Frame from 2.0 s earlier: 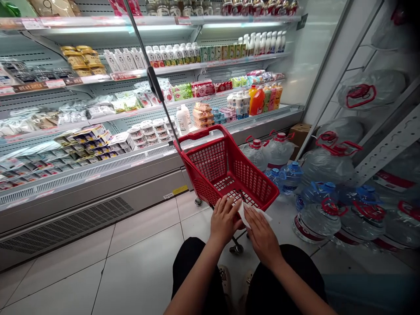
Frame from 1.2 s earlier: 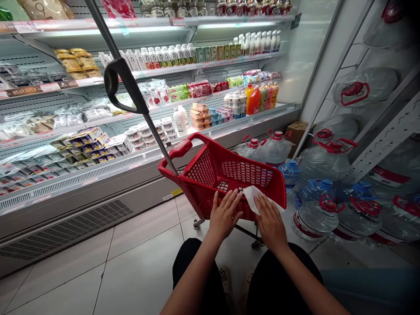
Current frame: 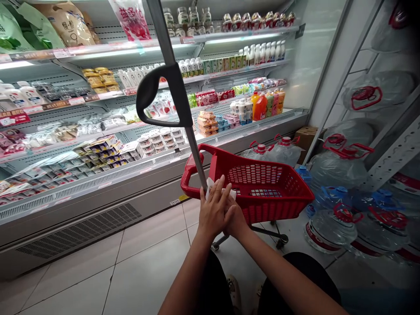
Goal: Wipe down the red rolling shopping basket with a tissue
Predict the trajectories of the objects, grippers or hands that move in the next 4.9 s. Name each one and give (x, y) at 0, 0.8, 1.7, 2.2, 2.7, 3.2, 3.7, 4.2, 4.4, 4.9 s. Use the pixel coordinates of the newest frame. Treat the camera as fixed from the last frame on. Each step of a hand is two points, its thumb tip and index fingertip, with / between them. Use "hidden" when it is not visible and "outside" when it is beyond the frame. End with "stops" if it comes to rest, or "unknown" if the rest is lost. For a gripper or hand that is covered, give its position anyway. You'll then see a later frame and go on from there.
red rolling shopping basket: (248, 188) (246, 187) (244, 187) (239, 186) (234, 185) (232, 182) stops
white tissue: (222, 191) (231, 197) (236, 197) (256, 197) (277, 203) (250, 195) (241, 200) (249, 222) (269, 209) (249, 218)
left hand: (233, 205)/(230, 184) (233, 206)/(223, 186) (233, 206)/(224, 187) (241, 209)/(234, 190) (228, 201)/(229, 186) (233, 201)/(236, 185) (237, 207)/(239, 191) (232, 208)/(230, 194) (224, 208)/(224, 193) (231, 211)/(230, 194)
right hand: (215, 208)/(209, 191) (229, 209)/(222, 193) (237, 209)/(230, 194) (258, 210)/(250, 194) (279, 215)/(275, 199) (256, 207)/(249, 196) (250, 213)/(239, 198) (262, 233)/(245, 221) (279, 221)/(267, 208) (259, 229)/(247, 217)

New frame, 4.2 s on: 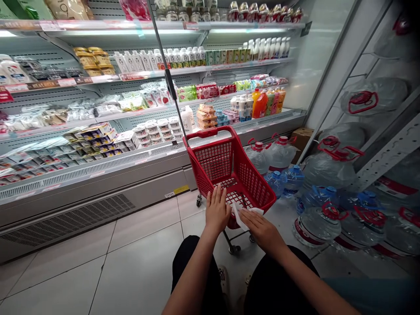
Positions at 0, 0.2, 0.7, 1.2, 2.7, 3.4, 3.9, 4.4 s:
white tissue: (243, 215) (263, 204) (242, 212) (230, 218) (218, 193) (238, 186) (242, 184) (260, 174)
left hand: (227, 202)/(225, 188) (218, 201)/(219, 187) (226, 204)/(225, 188) (218, 203)/(216, 187) (216, 200)/(210, 186) (224, 207)/(222, 190) (240, 203)/(235, 186) (250, 208)/(244, 189)
right hand: (254, 226)/(239, 214) (271, 216)/(261, 203) (252, 223)/(241, 210) (239, 230)/(224, 218) (229, 202)/(217, 192) (249, 198)/(237, 184) (249, 197)/(239, 183) (265, 188)/(258, 174)

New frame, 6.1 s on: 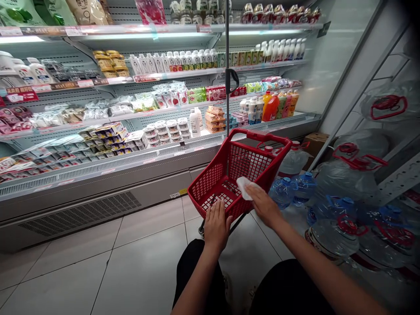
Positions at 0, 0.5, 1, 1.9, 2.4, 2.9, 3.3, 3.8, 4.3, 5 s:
red rolling shopping basket: (236, 177) (235, 176) (233, 175) (235, 175) (234, 173) (238, 172) (240, 171) (242, 174) (241, 178) (245, 182)
white tissue: (245, 186) (245, 188) (242, 210) (253, 210) (236, 208) (260, 201) (254, 205) (271, 204) (274, 205) (282, 206)
left hand: (228, 216)/(225, 200) (224, 220)/(222, 199) (233, 220)/(234, 203) (225, 213)/(227, 197) (225, 210)/(230, 201) (236, 211)/(241, 197) (237, 202)/(241, 191) (253, 207)/(246, 194) (238, 197)/(241, 187) (232, 194)/(234, 180)
right hand: (253, 200)/(245, 186) (254, 200)/(244, 187) (246, 221)/(234, 209) (262, 225)/(252, 209) (241, 222)/(232, 207) (262, 217)/(258, 201) (257, 220)/(250, 204) (271, 218)/(267, 202) (284, 221)/(279, 205) (285, 221)/(282, 204)

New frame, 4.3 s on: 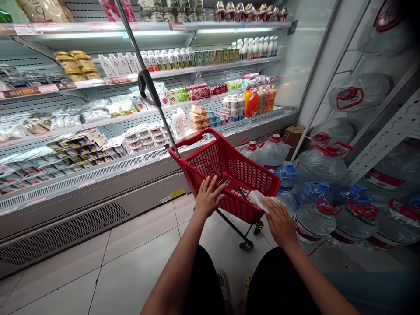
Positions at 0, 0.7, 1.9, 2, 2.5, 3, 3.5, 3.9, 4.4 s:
red rolling shopping basket: (226, 177) (229, 181) (240, 181) (240, 181) (241, 183) (240, 183) (243, 184) (238, 181) (234, 180)
white tissue: (259, 199) (265, 199) (231, 188) (230, 188) (224, 186) (247, 195) (231, 190) (249, 192) (252, 196)
left hand: (224, 196)/(227, 185) (218, 193)/(219, 180) (223, 189)/(221, 173) (215, 184)/(214, 171) (219, 188)/(213, 171) (224, 197)/(222, 181) (225, 194)/(222, 175) (224, 193)/(222, 177) (212, 197)/(217, 176)
right hand: (268, 213)/(262, 199) (269, 214)/(265, 198) (225, 198)/(218, 184) (231, 199)/(223, 185) (222, 200)/(215, 185) (254, 210)/(245, 194) (221, 199)/(216, 185) (252, 204)/(245, 189) (259, 208)/(247, 193)

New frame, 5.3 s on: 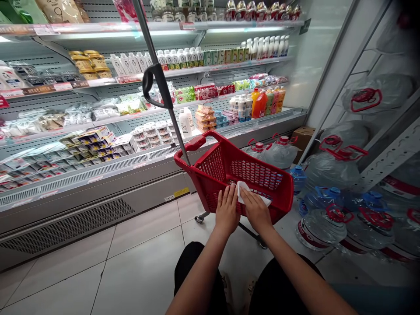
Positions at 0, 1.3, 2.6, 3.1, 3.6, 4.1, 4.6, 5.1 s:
red rolling shopping basket: (234, 179) (232, 176) (220, 178) (219, 177) (216, 182) (214, 184) (213, 183) (219, 185)
white tissue: (246, 192) (256, 208) (228, 213) (225, 199) (216, 196) (220, 193) (224, 188) (254, 171)
left hand: (233, 208)/(236, 186) (221, 205)/(224, 186) (226, 218)/(215, 198) (225, 222)/(214, 200) (199, 215)/(191, 200) (210, 219)/(203, 201) (218, 210)/(209, 192) (225, 208)/(217, 190)
right hand: (248, 203)/(239, 188) (268, 221)/(253, 206) (241, 223)/(227, 213) (240, 205)/(226, 197) (231, 203)/(216, 196) (234, 202)/(220, 192) (232, 196)/(220, 187) (265, 183)/(252, 170)

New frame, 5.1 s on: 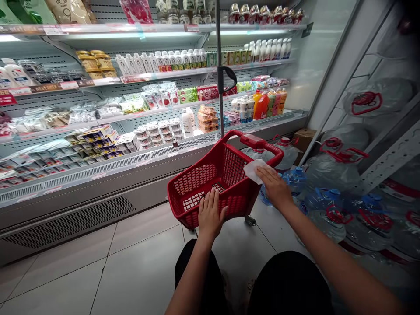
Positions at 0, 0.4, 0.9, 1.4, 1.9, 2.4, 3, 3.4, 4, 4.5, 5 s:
red rolling shopping basket: (221, 183) (224, 183) (225, 182) (224, 181) (225, 178) (229, 175) (227, 174) (224, 173) (220, 173) (219, 170) (225, 170)
white tissue: (255, 170) (252, 172) (253, 177) (245, 182) (238, 182) (243, 177) (241, 178) (231, 186) (225, 196) (226, 196) (243, 198)
left hand: (227, 206)/(219, 188) (242, 204)/(237, 185) (244, 206)/(239, 186) (243, 204)/(238, 185) (233, 208)/(227, 189) (220, 211)/(212, 192) (223, 210)/(214, 192) (217, 214)/(213, 196) (230, 218)/(219, 196) (219, 213)/(211, 194) (211, 211)/(213, 193)
right hand: (266, 182)/(254, 169) (268, 181)/(253, 170) (270, 187)/(255, 177) (253, 193)/(240, 182) (250, 192)/(237, 180) (253, 188)/(241, 176) (252, 188)/(240, 176) (244, 196)/(230, 186) (233, 208)/(220, 197) (236, 208)/(223, 196) (251, 211)/(242, 197)

